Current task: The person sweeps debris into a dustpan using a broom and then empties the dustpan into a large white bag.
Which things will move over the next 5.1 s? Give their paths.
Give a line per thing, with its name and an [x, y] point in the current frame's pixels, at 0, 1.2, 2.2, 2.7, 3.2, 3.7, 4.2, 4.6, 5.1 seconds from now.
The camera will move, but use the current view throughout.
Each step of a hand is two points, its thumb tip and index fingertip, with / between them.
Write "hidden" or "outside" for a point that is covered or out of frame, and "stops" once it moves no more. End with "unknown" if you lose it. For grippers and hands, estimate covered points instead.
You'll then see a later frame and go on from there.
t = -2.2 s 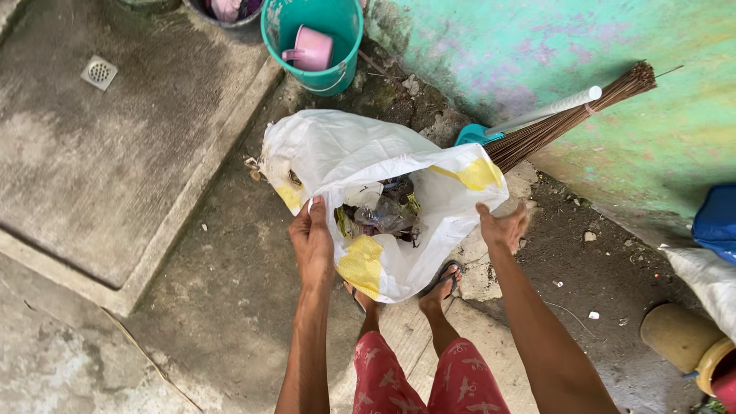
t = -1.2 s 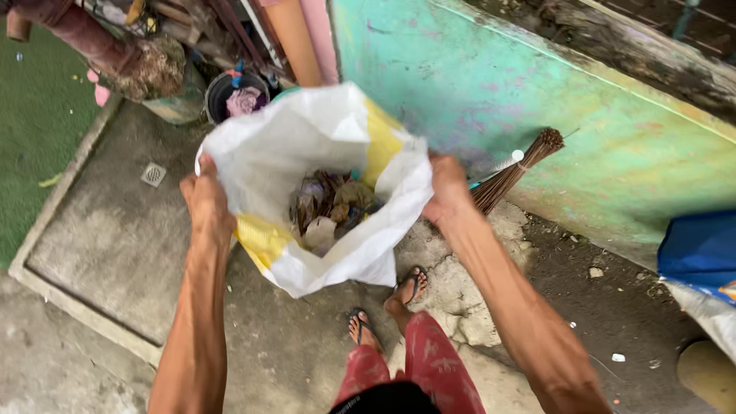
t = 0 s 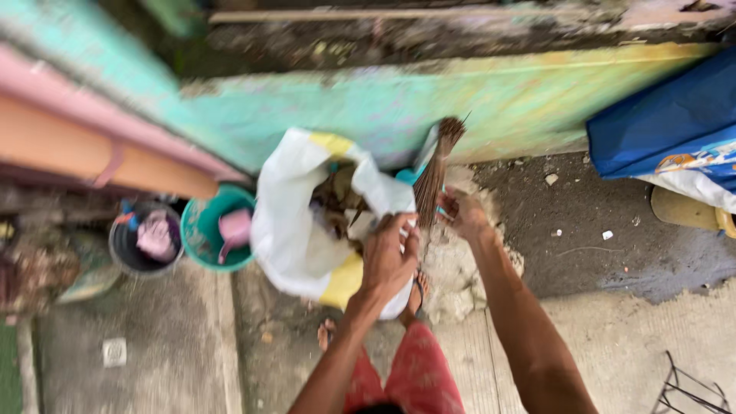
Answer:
large white sack with yellow stripe: [322, 219] [376, 203] stops
brown stick broom: [434, 178] [516, 211] [508, 264] [467, 375] [392, 354] [415, 390] [384, 387] [361, 407] [323, 401]
turquoise long-handled dustpan: [414, 175] [437, 192] [443, 243] [380, 326] [303, 335] [298, 337] [292, 351] [286, 357] [267, 408]
small crumpled clear plastic bag: [342, 307] [342, 307] [342, 307] [342, 307] [342, 307] [305, 340] [286, 371] [276, 381] outside
left hand: [408, 231]/[410, 216] [456, 167]/[446, 164] [452, 258]/[443, 252] [336, 403]/[332, 394] [286, 412]/[279, 403] [271, 411]/[263, 402] [269, 413]/[261, 404] outside outside
right hand: [454, 195]/[446, 191] [525, 194]/[515, 189] [501, 210]/[488, 204] [453, 388]/[449, 391] [383, 397]/[392, 382] outside outside/[413, 405] outside/[393, 406] outside/[347, 385]

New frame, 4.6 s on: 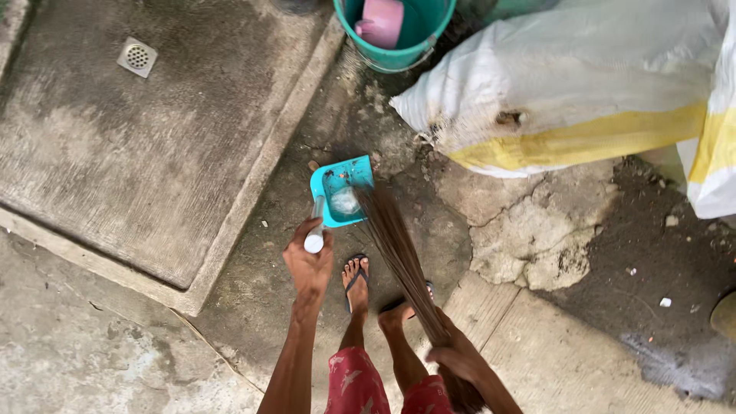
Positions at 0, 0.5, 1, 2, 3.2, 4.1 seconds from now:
brown stick broom: [412, 287] [375, 256] [358, 232] [390, 229] [358, 259] [278, 397]
turquoise long-handled dustpan: [342, 192] [283, 227] [271, 237] [266, 247] [243, 311] [206, 362]
small crumpled clear plastic bag: [345, 201] [281, 239] [269, 248] [266, 259] [250, 323] [215, 372]
left hand: [326, 236]/[319, 221] [256, 290]/[249, 283] [243, 305]/[239, 297] [239, 324]/[232, 315] [208, 399]/[202, 393] outside
right hand: [427, 351]/[437, 308] [395, 303]/[400, 259] [377, 279]/[378, 252] [415, 285]/[409, 241] [371, 306]/[366, 266] outside/[306, 391]

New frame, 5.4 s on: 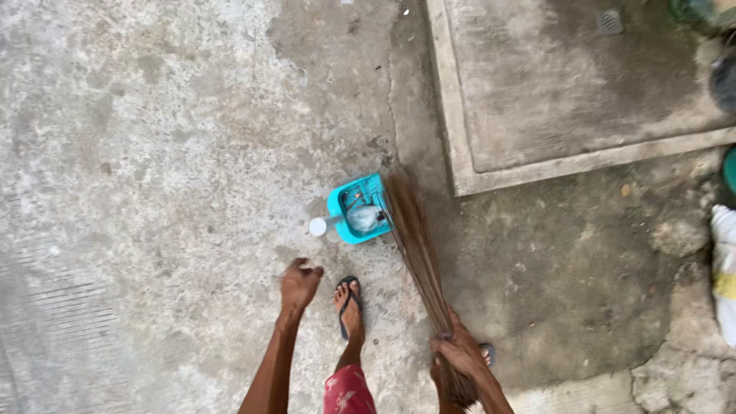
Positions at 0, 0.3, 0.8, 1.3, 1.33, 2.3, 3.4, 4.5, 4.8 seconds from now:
brown stick broom: [425, 276] [452, 271] [484, 255] [490, 246] [489, 246] outside outside outside outside
long thin dry leaf strip: [435, 220] [435, 220] [435, 220] [451, 212] [452, 213] outside outside outside outside
left hand: [319, 266]/[302, 255] [364, 284]/[360, 283] [412, 246]/[406, 242] [442, 218]/[439, 214] [442, 219]/[441, 215] outside outside outside outside
right hand: [433, 343]/[448, 301] [440, 334]/[453, 326] [460, 324]/[461, 316] [466, 301]/[469, 299] [466, 301]/[468, 299] outside/[687, 401] outside outside outside

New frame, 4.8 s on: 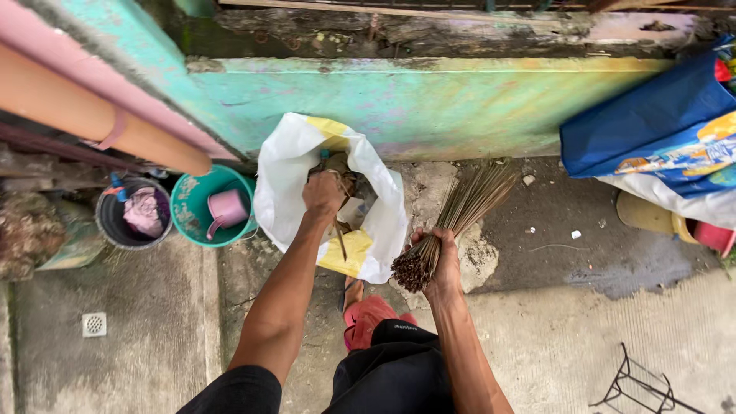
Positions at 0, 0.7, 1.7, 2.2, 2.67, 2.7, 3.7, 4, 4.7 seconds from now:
brown stick broom: [451, 224] [452, 280] outside outside outside outside outside outside outside
long thin dry leaf strip: [339, 230] [325, 194] hidden hidden hidden hidden hidden hidden hidden
left hand: [338, 180]/[333, 173] [378, 200]/[369, 191] outside outside outside outside outside outside outside
right hand: [438, 230]/[430, 232] [446, 277]/[440, 280] outside outside outside outside outside outside outside

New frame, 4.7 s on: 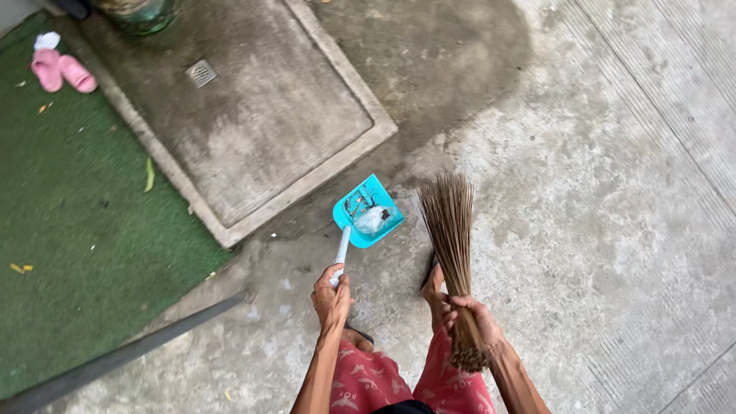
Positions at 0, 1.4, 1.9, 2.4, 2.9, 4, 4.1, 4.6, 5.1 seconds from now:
brown stick broom: [455, 270] [461, 181] [382, 266] [336, 280] [365, 269] [399, 247] [413, 249] [362, 306] [295, 360]
turquoise long-handled dustpan: [367, 213] [328, 241] [306, 268] [272, 279] [275, 280] [299, 272] [299, 269] [292, 285] [248, 357]
small crumpled clear plastic bag: [373, 220] [336, 245] [314, 271] [281, 280] [285, 282] [304, 279] [304, 277] [301, 290] [259, 360]
left hand: [344, 276]/[342, 266] [320, 301]/[313, 295] [275, 331]/[269, 327] [238, 328]/[232, 326] [253, 338]/[244, 338] [274, 325]/[266, 324] [271, 330]/[264, 329] [266, 353]/[258, 352] outside
right hand: [456, 298]/[441, 301] [459, 210]/[461, 212] [423, 313]/[429, 292] [356, 307]/[356, 287] [368, 301]/[373, 293] [440, 272]/[425, 245] [452, 279]/[436, 247] [391, 336]/[380, 302] [312, 395]/[316, 379]

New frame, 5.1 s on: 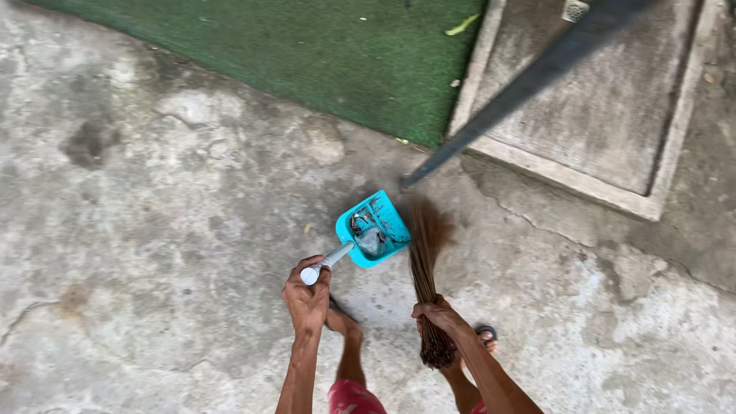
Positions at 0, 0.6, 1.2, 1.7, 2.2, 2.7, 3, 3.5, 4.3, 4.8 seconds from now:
brown stick broom: [428, 279] [384, 179] [390, 179] [338, 168] [316, 185] [345, 183] [277, 185] [237, 182] [220, 260] [177, 202]
turquoise long-handled dustpan: [373, 229] [293, 128] [317, 83] [287, 78] [242, 84] [217, 78] [219, 79] [216, 67] [205, 105] [198, 113]
small crumpled clear plastic bag: [370, 240] [289, 139] [311, 91] [279, 86] [234, 91] [209, 85] [210, 86] [210, 77] [193, 111] [189, 123]
left hand: [324, 272]/[320, 262] [230, 162]/[228, 152] [252, 102]/[252, 93] [227, 97]/[229, 86] [185, 88]/[187, 80] [167, 82]/[167, 72] [153, 73]/[155, 64] [159, 71]/[160, 60] [123, 96]/[131, 85] [135, 91]/[141, 82]
right hand: [417, 320]/[423, 312] [374, 194]/[373, 200] [378, 196]/[375, 204] [324, 186]/[324, 197] [301, 202]/[299, 210] [308, 194]/[324, 201] [256, 230]/[289, 211] [213, 213]/[235, 203] [162, 278]/[188, 279] [135, 232]/[158, 224]

